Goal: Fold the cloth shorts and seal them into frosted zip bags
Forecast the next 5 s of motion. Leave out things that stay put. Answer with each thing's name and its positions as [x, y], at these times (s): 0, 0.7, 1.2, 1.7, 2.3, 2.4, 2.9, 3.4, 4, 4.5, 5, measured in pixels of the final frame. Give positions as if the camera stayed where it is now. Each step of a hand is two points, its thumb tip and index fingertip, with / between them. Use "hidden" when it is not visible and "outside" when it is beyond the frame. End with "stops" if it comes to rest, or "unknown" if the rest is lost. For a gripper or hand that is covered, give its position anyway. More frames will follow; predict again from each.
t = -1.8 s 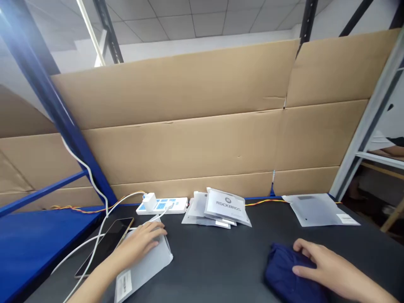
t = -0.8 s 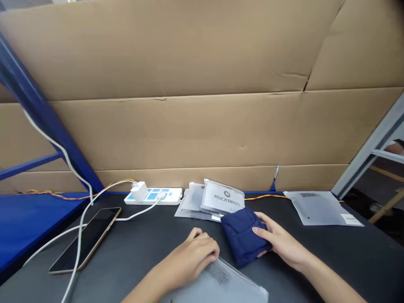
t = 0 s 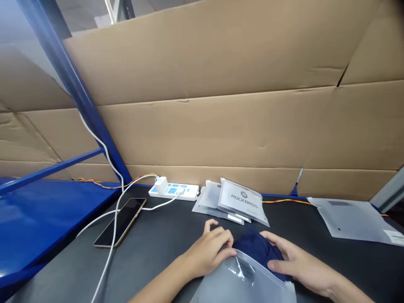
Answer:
navy blue shorts: [259, 252] [259, 262] [252, 255] hidden hidden hidden hidden hidden hidden hidden hidden
frosted zip bag with white label: [243, 284] [252, 292] [253, 288] [258, 299] [253, 281] [252, 280] [249, 290] [253, 283] [257, 269] [289, 256] [343, 213]
left hand: [236, 252]/[231, 252] [244, 271]/[243, 256] [234, 247]/[232, 251] [242, 280]/[218, 282] [235, 250]/[237, 256] [235, 252]/[237, 254] [241, 247]/[245, 258] [238, 252]/[233, 259] [230, 237]/[223, 244] [227, 230]/[229, 243] [227, 237]/[222, 242]
right hand: [268, 264]/[253, 236] [262, 255]/[250, 246] [265, 240]/[256, 251] [263, 257]/[265, 285] [265, 247]/[265, 245] [268, 252]/[268, 250] [252, 255]/[245, 244] [263, 234]/[264, 233] [272, 232]/[268, 221] [317, 261]/[290, 229] [331, 222]/[330, 205]

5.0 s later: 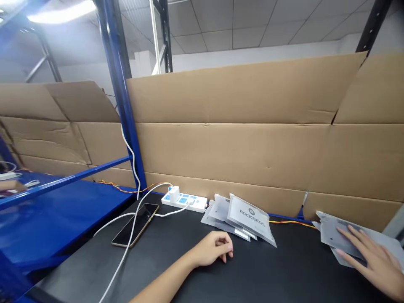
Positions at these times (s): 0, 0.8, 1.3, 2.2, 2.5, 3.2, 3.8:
frosted zip bag with white label: [351, 239] [367, 245] stops
frosted zip bag with ROCKBROS logo: [250, 217] [250, 217] [250, 217] [270, 256] [261, 276] [239, 263] [251, 276]
left hand: [236, 247]/[231, 254] [242, 256]/[243, 259] [234, 239]/[241, 240] [247, 251]/[242, 256] [246, 242]/[241, 237] [222, 217]/[219, 222] [234, 225]/[231, 234]
right hand: [342, 251]/[339, 232] [281, 227]/[275, 227] [279, 230]/[274, 228] [268, 244]/[265, 225] [262, 272]/[262, 259] [276, 276]/[288, 292] [262, 261]/[260, 254]

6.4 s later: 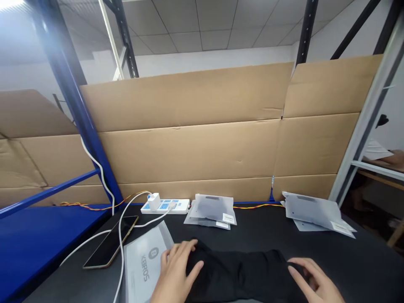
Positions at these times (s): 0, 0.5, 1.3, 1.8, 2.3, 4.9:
black shorts: [243, 275] [240, 265] [235, 252] [236, 258] [234, 257] hidden

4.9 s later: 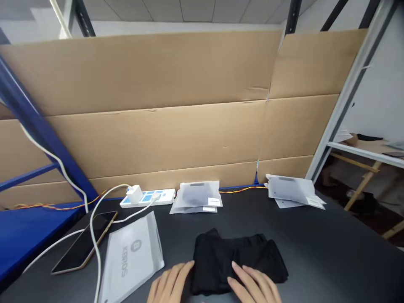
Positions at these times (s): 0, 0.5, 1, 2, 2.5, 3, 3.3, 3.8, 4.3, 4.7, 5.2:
frosted zip bag with ROCKBROS logo: [132, 256] [132, 256] [132, 256] [202, 263] [214, 271] [212, 267] [212, 268] [215, 272] [206, 267] [211, 271] [219, 272]
black shorts: hidden [264, 255] [260, 256] [258, 229] [223, 219] [224, 223] [225, 229] [223, 231] [215, 225] [219, 231] [216, 235]

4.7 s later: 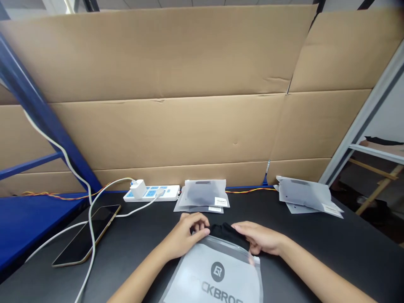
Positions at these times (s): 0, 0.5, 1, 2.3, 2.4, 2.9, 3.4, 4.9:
frosted zip bag with ROCKBROS logo: [216, 274] [224, 278] [227, 283] [220, 283] [224, 280] [232, 277] [239, 258] [315, 191]
left hand: [209, 231]/[209, 230] [205, 227]/[206, 248] [210, 241]/[212, 267] [220, 267]/[220, 261] [220, 256]/[218, 254] [220, 238]/[217, 247] [220, 235]/[212, 248] [220, 245]/[224, 240]
right hand: [232, 225]/[232, 234] [237, 212]/[232, 234] [234, 220]/[229, 244] [233, 262]/[226, 249] [227, 254]/[222, 243] [225, 244]/[223, 235] [239, 212]/[245, 211] [281, 197]/[277, 188]

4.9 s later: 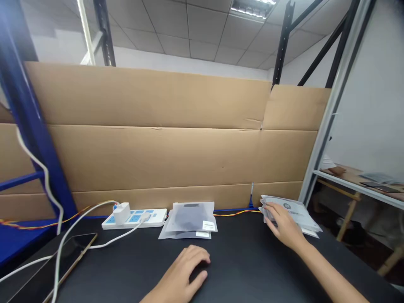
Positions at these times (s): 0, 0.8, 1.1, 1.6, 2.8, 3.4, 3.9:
frosted zip bag holding dark shorts: [193, 217] [193, 217] [193, 217] [193, 217] [234, 267] [221, 283] [209, 282]
left hand: [207, 274]/[211, 269] [213, 269]/[222, 262] [213, 268]/[222, 262] [212, 267]/[222, 261] [234, 295]/[234, 289] [205, 246]/[201, 259] [196, 238]/[194, 248]
right hand: [264, 220]/[261, 210] [225, 221]/[221, 222] [225, 222]/[222, 223] [226, 221]/[222, 222] [227, 212]/[225, 222] [206, 252]/[210, 259] [206, 245]/[217, 255]

